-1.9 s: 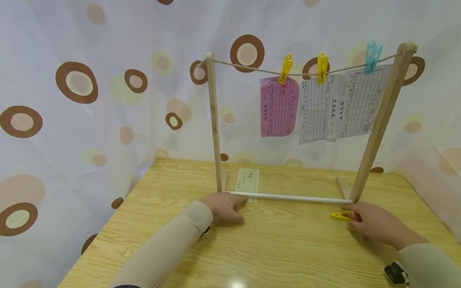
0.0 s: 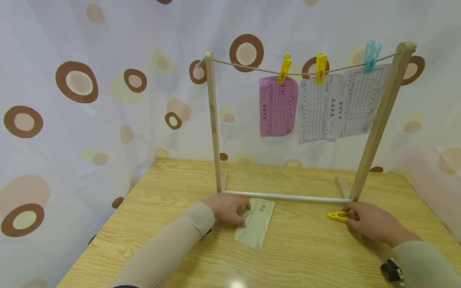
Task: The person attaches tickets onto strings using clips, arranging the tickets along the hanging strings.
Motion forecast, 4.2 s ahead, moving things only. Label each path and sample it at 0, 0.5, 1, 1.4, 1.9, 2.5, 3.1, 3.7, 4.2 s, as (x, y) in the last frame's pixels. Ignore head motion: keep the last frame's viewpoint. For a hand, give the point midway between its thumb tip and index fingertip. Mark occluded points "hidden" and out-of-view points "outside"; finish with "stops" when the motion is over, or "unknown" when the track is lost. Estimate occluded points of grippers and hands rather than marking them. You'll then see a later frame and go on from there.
pale yellow-green paper ticket: (255, 223) (252, 236) (253, 238) (254, 233) (251, 221) (251, 200) (243, 181) (241, 157) (237, 132)
yellow plastic clothespin: (338, 217) (332, 212) (328, 209) (325, 200) (319, 195) (312, 179) (300, 154) (285, 117) (272, 86)
left hand: (253, 214) (253, 212) (251, 213) (252, 206) (253, 193) (249, 178) (241, 162) (235, 138) (231, 112)
right hand: (344, 214) (339, 211) (336, 209) (332, 199) (326, 193) (319, 180) (309, 155) (296, 117) (285, 82)

